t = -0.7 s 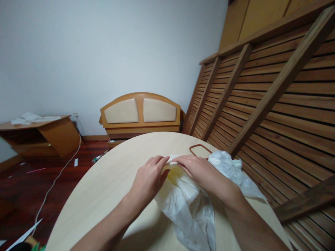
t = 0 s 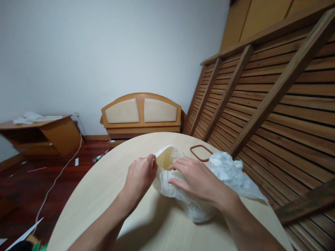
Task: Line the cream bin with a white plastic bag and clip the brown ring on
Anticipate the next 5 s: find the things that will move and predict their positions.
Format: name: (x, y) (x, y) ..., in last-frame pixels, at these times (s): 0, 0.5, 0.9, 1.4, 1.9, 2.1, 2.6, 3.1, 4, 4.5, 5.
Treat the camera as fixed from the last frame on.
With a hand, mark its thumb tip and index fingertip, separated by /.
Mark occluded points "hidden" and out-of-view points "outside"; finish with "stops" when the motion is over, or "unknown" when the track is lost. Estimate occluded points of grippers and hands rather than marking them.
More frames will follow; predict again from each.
white plastic bag liner: (172, 178) (164, 167) (166, 162) (167, 164) (166, 166) (168, 164) (166, 167) (166, 169) (168, 167) (167, 168) (170, 163)
small cream bin: (167, 173) (162, 168) (162, 166) (163, 168) (163, 168) (163, 168) (162, 172) (161, 172) (163, 171) (163, 171) (167, 170)
left hand: (152, 162)/(154, 161) (151, 159)/(151, 152) (162, 166)/(161, 166) (160, 168)/(161, 168) (158, 171)/(160, 165) (166, 170)/(167, 161) (163, 172)/(163, 165) (161, 168)/(163, 167) (164, 166)/(165, 165) (161, 165)/(162, 164) (165, 172)/(169, 172)
right hand: (169, 180)/(169, 172) (172, 173)/(172, 173) (177, 164)/(174, 164) (179, 174)/(181, 173) (177, 173)/(174, 150) (179, 175)/(178, 148) (178, 178)/(175, 155) (179, 181)/(180, 170) (178, 177)/(178, 172) (180, 178)/(181, 178) (182, 177)/(180, 163)

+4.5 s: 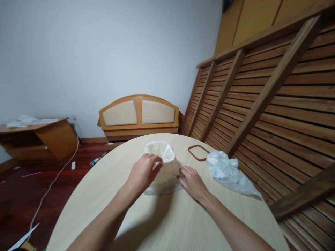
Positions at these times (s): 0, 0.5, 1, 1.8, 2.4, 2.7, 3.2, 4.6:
white plastic bag liner: (165, 167) (168, 162) (173, 162) (173, 167) (174, 172) (177, 169) (178, 171) (172, 185)
small cream bin: (162, 169) (166, 169) (172, 169) (169, 173) (171, 174) (173, 174) (173, 174) (172, 184)
left hand: (160, 164)/(161, 163) (164, 171)/(168, 171) (175, 180)/(173, 176) (158, 164)/(159, 153) (158, 163)/(159, 152) (161, 164)/(162, 154) (156, 165)/(160, 159) (158, 163)/(157, 166)
right hand: (179, 177)/(179, 177) (180, 175)/(179, 162) (181, 178)/(180, 176) (169, 191)/(167, 180) (170, 199)/(165, 194) (168, 189)/(164, 182) (167, 192)/(160, 187) (184, 167)/(180, 158)

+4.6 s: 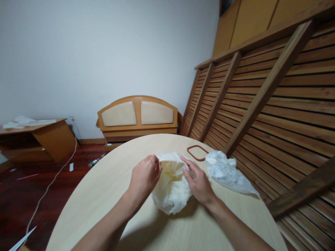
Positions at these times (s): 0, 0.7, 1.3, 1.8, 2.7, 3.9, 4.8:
white plastic bag liner: (172, 185) (172, 187) (174, 190) (172, 188) (169, 185) (169, 173) (170, 172)
small cream bin: (171, 183) (170, 185) (171, 187) (169, 185) (167, 182) (165, 176) (166, 176)
left hand: (158, 163)/(157, 166) (159, 165)/(158, 168) (165, 167)/(166, 159) (162, 163)/(162, 165) (159, 160)/(158, 162) (152, 157)/(152, 158) (157, 162)/(157, 153)
right hand: (184, 167)/(180, 158) (180, 171)/(176, 158) (174, 163)/(168, 161) (176, 167)/(170, 158) (176, 173)/(169, 154) (165, 194)/(162, 191) (169, 190)/(165, 193)

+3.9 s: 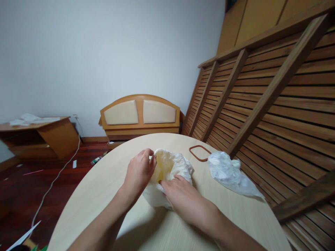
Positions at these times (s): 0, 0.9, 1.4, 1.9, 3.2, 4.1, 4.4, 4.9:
white plastic bag liner: (171, 173) (172, 172) (170, 170) (174, 169) (170, 181) (177, 187) (178, 188) (177, 191)
small cream bin: (166, 176) (168, 176) (167, 176) (169, 174) (169, 180) (174, 185) (175, 186) (174, 188)
left hand: (154, 157)/(154, 158) (159, 161)/(160, 152) (154, 160)/(155, 163) (156, 161)/(156, 164) (159, 160)/(158, 163) (161, 164)/(166, 161) (162, 165)/(167, 164) (162, 165)/(164, 166)
right hand: (166, 194)/(163, 192) (171, 190)/(167, 193) (163, 198)/(165, 182) (150, 213)/(161, 188) (171, 173)/(170, 166) (181, 161)/(176, 161) (176, 162)/(171, 161) (174, 163)/(171, 163)

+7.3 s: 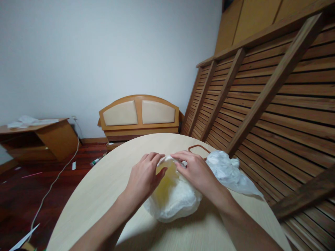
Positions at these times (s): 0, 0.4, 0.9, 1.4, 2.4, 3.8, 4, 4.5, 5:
white plastic bag liner: (174, 191) (172, 194) (169, 196) (169, 195) (166, 190) (169, 196) (168, 196) (168, 198) (169, 200)
small cream bin: (171, 188) (169, 190) (166, 190) (166, 190) (164, 186) (169, 189) (169, 189) (169, 190) (170, 193)
left hand: (162, 166)/(164, 160) (159, 167)/(163, 163) (160, 161)/(163, 161) (160, 161)/(164, 157) (153, 159)/(158, 154) (158, 162)/(161, 161) (158, 161)/(160, 161) (159, 163)/(161, 162) (162, 166)/(165, 165)
right hand: (177, 162)/(168, 157) (174, 163)/(167, 159) (173, 161)/(169, 159) (171, 162)/(166, 156) (176, 163)/(173, 156) (180, 165)/(175, 153) (181, 168)/(175, 160) (178, 162)/(174, 151) (179, 165)/(170, 157)

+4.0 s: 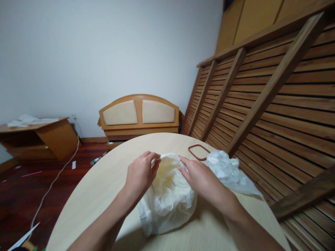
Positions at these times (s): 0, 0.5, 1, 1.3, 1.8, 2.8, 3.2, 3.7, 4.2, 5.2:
white plastic bag liner: (167, 195) (167, 197) (168, 199) (167, 196) (177, 188) (175, 188) (177, 190) stops
small cream bin: (169, 188) (168, 189) (170, 192) (168, 188) (175, 182) (174, 185) (175, 188) stops
left hand: (157, 160)/(159, 160) (158, 162)/(161, 161) (161, 165)/(165, 164) (158, 162)/(160, 162) (163, 163)/(161, 156) (162, 160)/(164, 161) (166, 163)/(168, 163) (164, 162)/(166, 163) (165, 163)/(170, 160) (158, 162)/(161, 163)
right hand: (181, 167)/(175, 159) (177, 161)/(174, 150) (179, 164)/(170, 156) (178, 165)/(178, 152) (187, 160)/(181, 157) (185, 162)/(179, 156) (185, 163)/(180, 162) (189, 166)/(188, 169) (183, 161)/(180, 158) (184, 162)/(178, 159)

